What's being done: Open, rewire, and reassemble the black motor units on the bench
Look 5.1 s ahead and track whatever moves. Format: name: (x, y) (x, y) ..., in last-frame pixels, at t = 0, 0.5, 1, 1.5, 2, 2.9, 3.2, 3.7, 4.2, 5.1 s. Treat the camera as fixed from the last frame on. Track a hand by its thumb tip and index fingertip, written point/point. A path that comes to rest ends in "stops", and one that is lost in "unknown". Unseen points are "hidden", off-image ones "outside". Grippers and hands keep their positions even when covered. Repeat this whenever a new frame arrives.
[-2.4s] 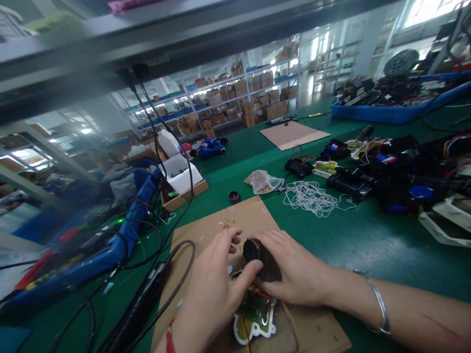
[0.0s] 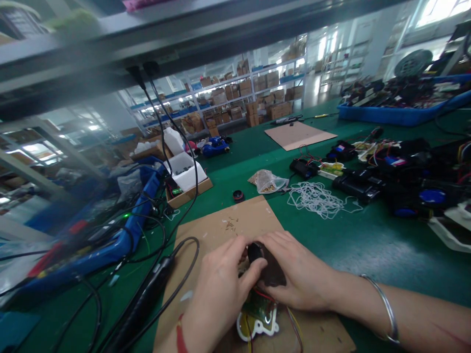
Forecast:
black plastic housing with battery: (272, 270) (268, 264) (268, 267) (266, 268) (267, 272) (264, 274) (262, 275) (267, 266) (277, 230) (285, 251)
white cover with green circuit board: (259, 315) (259, 315) (259, 315) (259, 315) (259, 315) (259, 315) (259, 315) (259, 315) (256, 306) (241, 290)
flat silver wrench: (187, 295) (187, 295) (205, 305) (198, 305) (215, 309) (228, 293) (232, 281) (237, 265) (232, 262) (226, 257)
round black screw cap: (255, 253) (255, 253) (255, 255) (253, 257) (253, 261) (252, 263) (251, 264) (257, 255) (276, 215) hidden
left hand: (259, 261)/(257, 254) (213, 272)/(212, 261) (192, 323)/(194, 316) (203, 307)/(204, 311) (223, 303)/(227, 312) (228, 295)/(231, 309) (244, 280)/(230, 323) (236, 272)/(220, 282) (237, 274)/(238, 261) (247, 336)/(239, 276)
right hand: (262, 282)/(254, 257) (263, 283)/(254, 255) (264, 284)/(254, 255) (263, 287)/(253, 258) (263, 293)/(252, 261) (263, 292)/(252, 264) (262, 288)/(251, 261) (264, 278)/(261, 254) (269, 230)/(269, 205) (283, 232)/(283, 232)

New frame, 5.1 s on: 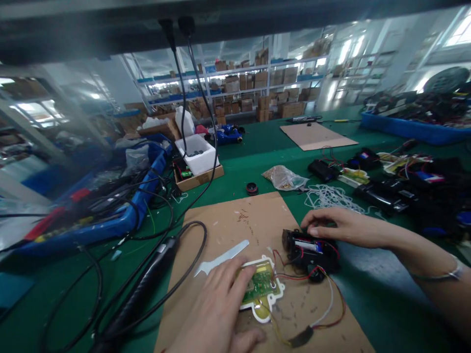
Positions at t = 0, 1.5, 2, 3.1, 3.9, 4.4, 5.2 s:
black plastic housing with battery: (311, 252) (288, 250) stops
white cover with green circuit board: (259, 285) (263, 302) (263, 302) outside outside (284, 321) (310, 341)
thin white gasket loop: hidden hidden (341, 194) (309, 289) (274, 351) (278, 321) (310, 306)
left hand: (264, 333)/(258, 271) (241, 272)/(241, 267) (245, 274)/(249, 276) (315, 315)/(304, 268) (233, 329)/(245, 327) (243, 306)/(246, 305) (274, 286)/(280, 291)
right hand: (309, 232)/(304, 233) (352, 173)/(347, 180) (336, 188)/(340, 192) (317, 306)/(324, 308) (315, 346)/outside (323, 330)/(325, 342) (351, 314)/(347, 306)

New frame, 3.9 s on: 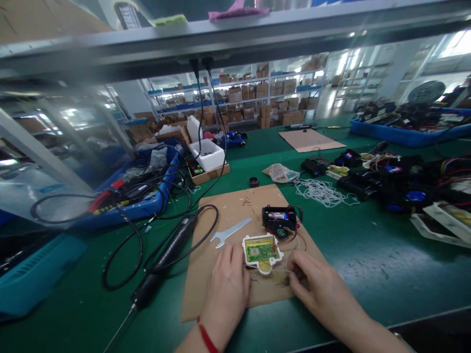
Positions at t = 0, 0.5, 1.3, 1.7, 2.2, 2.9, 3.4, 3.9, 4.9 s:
white cover with green circuit board: (262, 252) (273, 248) (293, 273) (295, 277) stops
thin white gasket loop: (269, 277) (272, 258) (292, 244) (293, 221) (291, 222) (282, 215) (278, 215) stops
left hand: (241, 266)/(249, 265) (248, 250)/(250, 249) (269, 236)/(274, 240) (273, 227)/(271, 224) (273, 219)/(274, 223) (265, 213)/(266, 213) (262, 213)/(262, 213) (264, 215)/(262, 210) (264, 212)/(265, 208)
right hand: (297, 275)/(294, 278) (303, 264)/(303, 268) (315, 241)/(316, 243) (310, 225)/(314, 229) (307, 225)/(311, 227) (297, 222)/(302, 221) (292, 224)/(302, 225) (288, 219)/(303, 223) (291, 209)/(293, 210)

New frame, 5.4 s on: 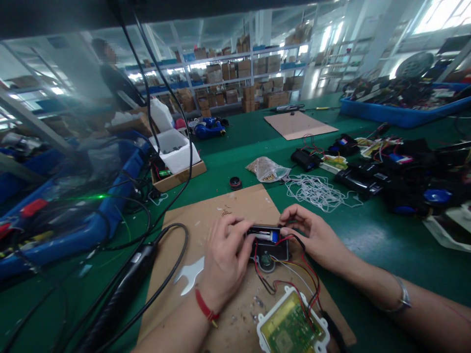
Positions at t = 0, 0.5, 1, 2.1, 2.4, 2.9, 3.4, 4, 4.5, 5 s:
black plastic housing with battery: (268, 244) (267, 244) (266, 243) (266, 244) (266, 242) (267, 243) (268, 240) (268, 244) (263, 245) (260, 249)
white cover with green circuit board: (291, 325) (291, 325) (291, 325) (291, 325) (291, 325) (291, 325) (291, 325) (291, 325) (266, 322) (241, 308)
left hand: (248, 236)/(254, 225) (241, 237)/(256, 228) (228, 251)/(246, 244) (239, 275)/(259, 262) (252, 287)/(272, 273) (261, 282)/(282, 264) (270, 277)/(292, 255) (252, 292)/(272, 286) (257, 344)/(271, 315) (241, 266)/(251, 275)
right hand: (280, 229)/(283, 223) (279, 229)/(284, 222) (280, 228)/(283, 224) (280, 230)/(284, 225) (280, 230)/(283, 225) (280, 230)/(284, 226) (279, 231)/(284, 227) (286, 238)/(280, 228) (278, 235)/(275, 227) (278, 251)/(270, 255)

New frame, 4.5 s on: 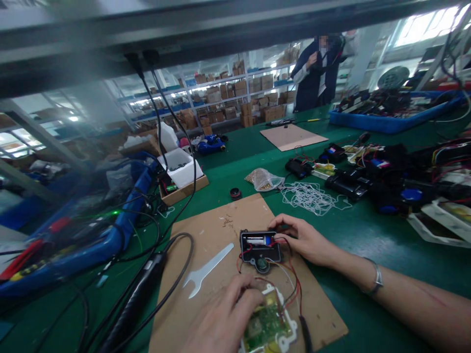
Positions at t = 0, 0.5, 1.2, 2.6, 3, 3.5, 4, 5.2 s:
white cover with green circuit board: (267, 321) (244, 309) (244, 309) (244, 309) (244, 309) (244, 309) (238, 302) (291, 272)
left hand: (258, 337)/(268, 309) (240, 265)/(249, 273) (251, 253)/(261, 262) (253, 240)/(259, 240) (254, 240)/(261, 234) (254, 235)/(254, 240) (297, 312)/(293, 313) (246, 242)/(257, 241)
right hand: (272, 237)/(270, 231) (271, 249)/(264, 253) (266, 245)/(257, 246) (263, 240)/(265, 243) (265, 246)/(262, 250) (266, 239)/(263, 243) (273, 241)/(264, 245) (263, 237)/(261, 241)

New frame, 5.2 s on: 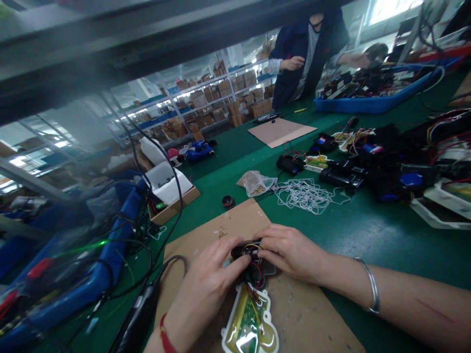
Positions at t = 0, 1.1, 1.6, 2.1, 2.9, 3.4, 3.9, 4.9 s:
black plastic housing with battery: (252, 262) (253, 262) (247, 259) (247, 256) (242, 254) (244, 252) (250, 252) (249, 256)
white cover with green circuit board: (249, 323) (249, 323) (249, 323) (249, 323) (249, 323) (249, 323) (249, 323) (265, 298)
left hand: (238, 265)/(251, 259) (241, 256)/(248, 258) (232, 262)/(239, 262) unknown
right hand: (259, 252)/(257, 256) (258, 256)/(259, 258) (259, 252)/(254, 255) (261, 252)/(254, 256) (260, 252)/(255, 257) (260, 250)/(253, 256) (266, 260)/(256, 258) (268, 256)/(255, 257)

